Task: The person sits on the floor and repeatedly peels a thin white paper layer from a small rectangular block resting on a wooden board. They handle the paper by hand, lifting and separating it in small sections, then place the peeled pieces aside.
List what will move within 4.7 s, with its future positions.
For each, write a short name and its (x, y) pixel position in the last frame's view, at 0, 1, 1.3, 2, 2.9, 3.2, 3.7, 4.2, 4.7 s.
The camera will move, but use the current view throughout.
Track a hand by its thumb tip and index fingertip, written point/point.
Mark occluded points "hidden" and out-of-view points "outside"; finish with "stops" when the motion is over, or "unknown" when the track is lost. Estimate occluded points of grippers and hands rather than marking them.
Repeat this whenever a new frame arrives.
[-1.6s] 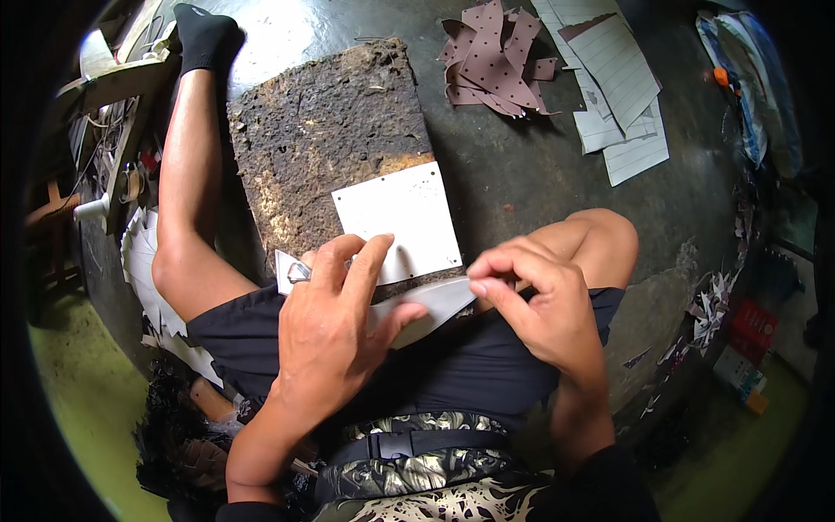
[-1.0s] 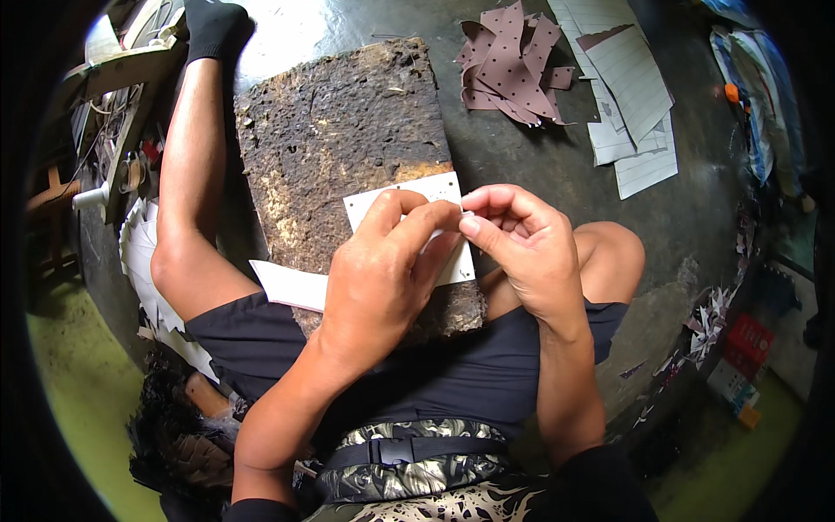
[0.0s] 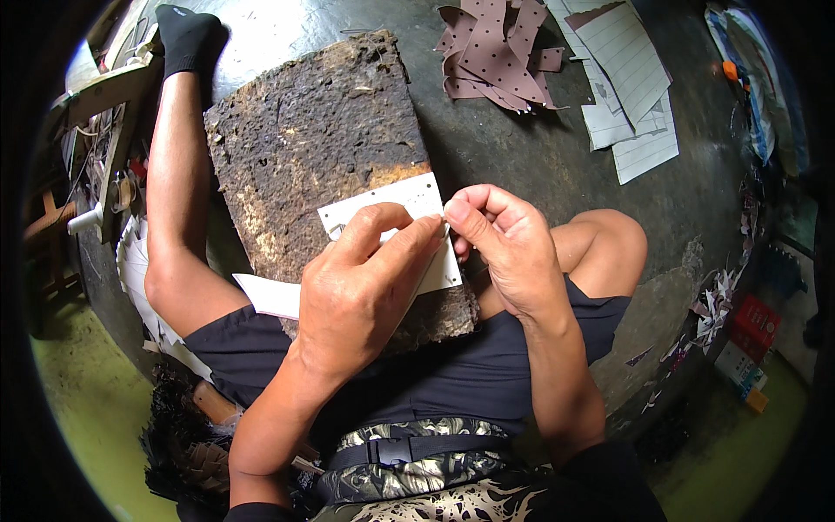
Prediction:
pink polka-dot fabric piece with white backing: (292, 299) (286, 274) (286, 267) (285, 247) (426, 279) (432, 277) (442, 272) (447, 271) (449, 266)
left hand: (427, 251)/(433, 221) (430, 244)/(428, 225) (435, 241)/(430, 225) (429, 245)/(427, 226) (427, 246)/(428, 227) (429, 247)/(427, 227) (426, 249)/(424, 231) stops
right hand: (449, 201)/(439, 212) (456, 197)/(440, 207) (460, 191)/(445, 205) (455, 194)/(436, 212) (452, 198)/(445, 213) (454, 197)/(446, 211) (455, 191)/(455, 199) (440, 209)/(443, 214) (441, 208)/(449, 209)

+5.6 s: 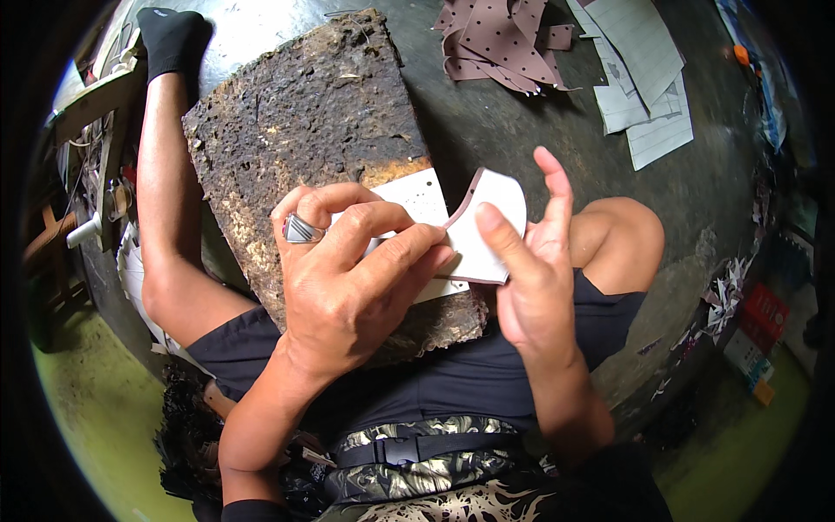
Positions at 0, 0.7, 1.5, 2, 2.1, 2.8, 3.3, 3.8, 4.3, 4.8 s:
pink polka-dot fabric piece with white backing: (470, 245) (480, 238) (482, 228) (483, 226) (485, 223) (490, 217) (519, 204) (680, 45) (520, 45) hidden
left hand: (431, 257)/(430, 238) (427, 261)/(428, 240) (420, 264)/(424, 237) (420, 263)/(424, 237) (420, 263)/(422, 237) (426, 258)/(431, 231) (437, 244)/(456, 221) (445, 237)/(461, 213) (440, 245)/(460, 222) (153, 296)/(143, 289)
right hand: (479, 204)/(531, 152) (451, 204)/(507, 127) (455, 199)/(494, 131) (463, 193)/(499, 134) (465, 192)/(500, 135) (477, 188)/(509, 140) (516, 178)/(553, 132) unknown

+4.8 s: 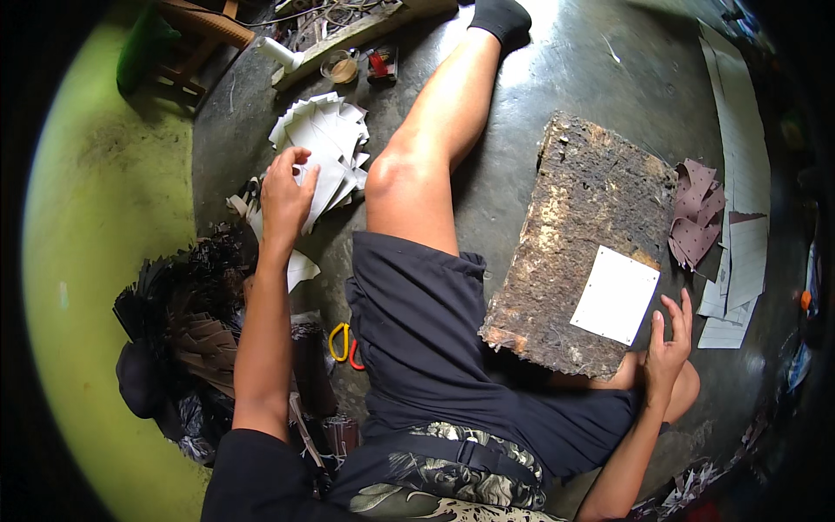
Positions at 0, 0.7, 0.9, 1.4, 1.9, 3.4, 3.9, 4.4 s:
pink polka-dot fabric piece with white backing: hidden (325, 190) (539, 345) (611, 342) (613, 346) (615, 342) (619, 337) (621, 330)
left hand: (316, 163)/(311, 149) (326, 181)/(333, 172) (547, 300)/(568, 287) (619, 313)/(633, 303) (612, 323)/(630, 309) (607, 325)/(625, 313) (605, 324)/(624, 316) (602, 329)/(623, 316)
right hand: (662, 316)/(666, 300) (660, 324)/(663, 310) (667, 318)/(667, 302) (631, 314)/(628, 305) (636, 308)/(628, 311) (637, 299)/(633, 305) (638, 293)/(635, 299) (637, 288)/(636, 294)

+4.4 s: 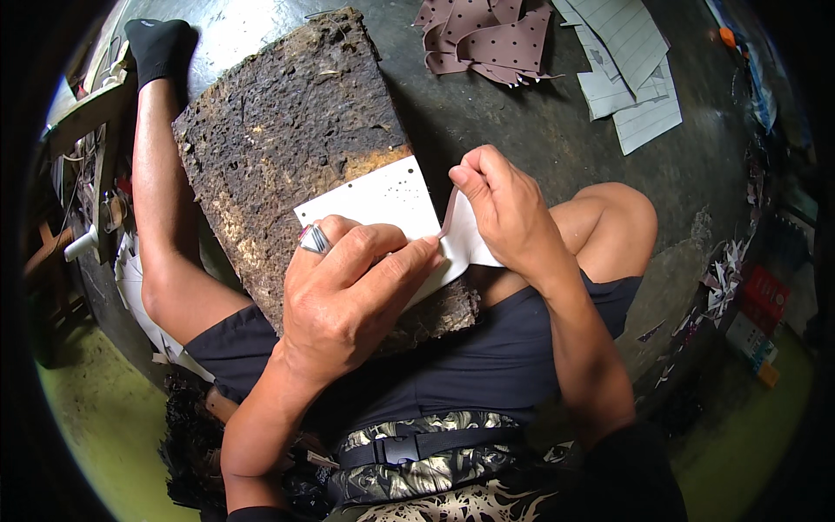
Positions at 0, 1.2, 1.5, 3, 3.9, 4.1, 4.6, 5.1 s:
pink polka-dot fabric piece with white backing: (459, 241) (468, 223) (473, 222) hidden hidden hidden hidden hidden
pink polka-dot fabric piece with white backing: hidden hidden hidden (366, 327) (282, 293) stops
left hand: (418, 270)/(426, 242) (422, 269)/(433, 244) (417, 271)/(427, 250) (364, 345)/(321, 325) (427, 253)/(423, 220) stops
right hand: (454, 168)/(468, 170) (477, 149)/(493, 157) (492, 141)/(508, 144) (411, 298)/(408, 267) (441, 218)/(435, 206) (440, 206)/(436, 206) (436, 196)/(432, 206) (439, 189)/(437, 207)

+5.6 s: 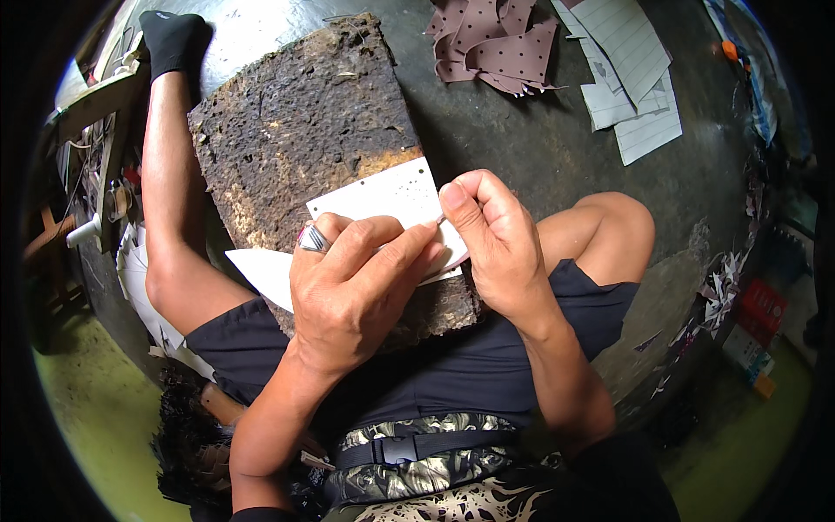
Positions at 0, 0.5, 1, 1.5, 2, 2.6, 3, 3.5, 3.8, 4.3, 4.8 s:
pink polka-dot fabric piece with white backing: (278, 275) (280, 259) (449, 245) (444, 260) (452, 254) (452, 261) (458, 260) (463, 261) (466, 259) (465, 252) (466, 248)
right hand: (445, 187)/(442, 207) (451, 175)/(450, 195) (453, 164)/(455, 182) (447, 153)/(460, 164) (520, 168)/(522, 141) (444, 207)/(491, 134) (448, 197)/(491, 129) (443, 212)/(490, 135) (447, 209)/(490, 141) (450, 206)/(492, 153) (454, 205)/(487, 163)

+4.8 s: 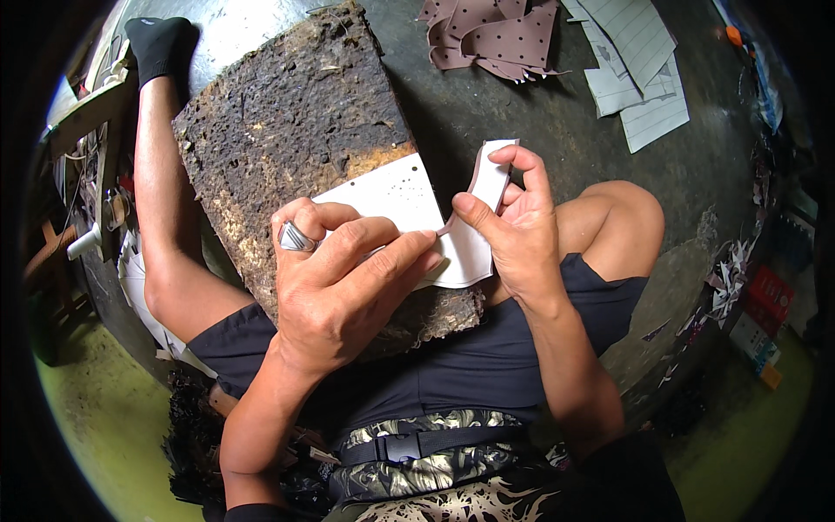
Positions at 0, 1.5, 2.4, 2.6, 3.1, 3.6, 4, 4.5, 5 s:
pink polka-dot fabric piece with white backing: (467, 245) (458, 243) (474, 227) (496, 217) (524, 272) (538, 270) outside hidden hidden
left hand: (419, 263)/(420, 241) (425, 254)/(426, 233) (416, 265)/(437, 220) (442, 262)/(443, 230) (481, 259)/(513, 265) (449, 311)/(466, 265) (306, 389)/(315, 360) (159, 291)/(146, 291) (153, 297)/(143, 291)
right hand: (453, 199)/(488, 154) (450, 211)/(452, 211) (472, 194)/(480, 194) (505, 193)/(514, 196) (644, 323)/(601, 282) (582, 253)/(653, 193) outside (552, 138)/(553, 115) (544, 189)/(542, 166)

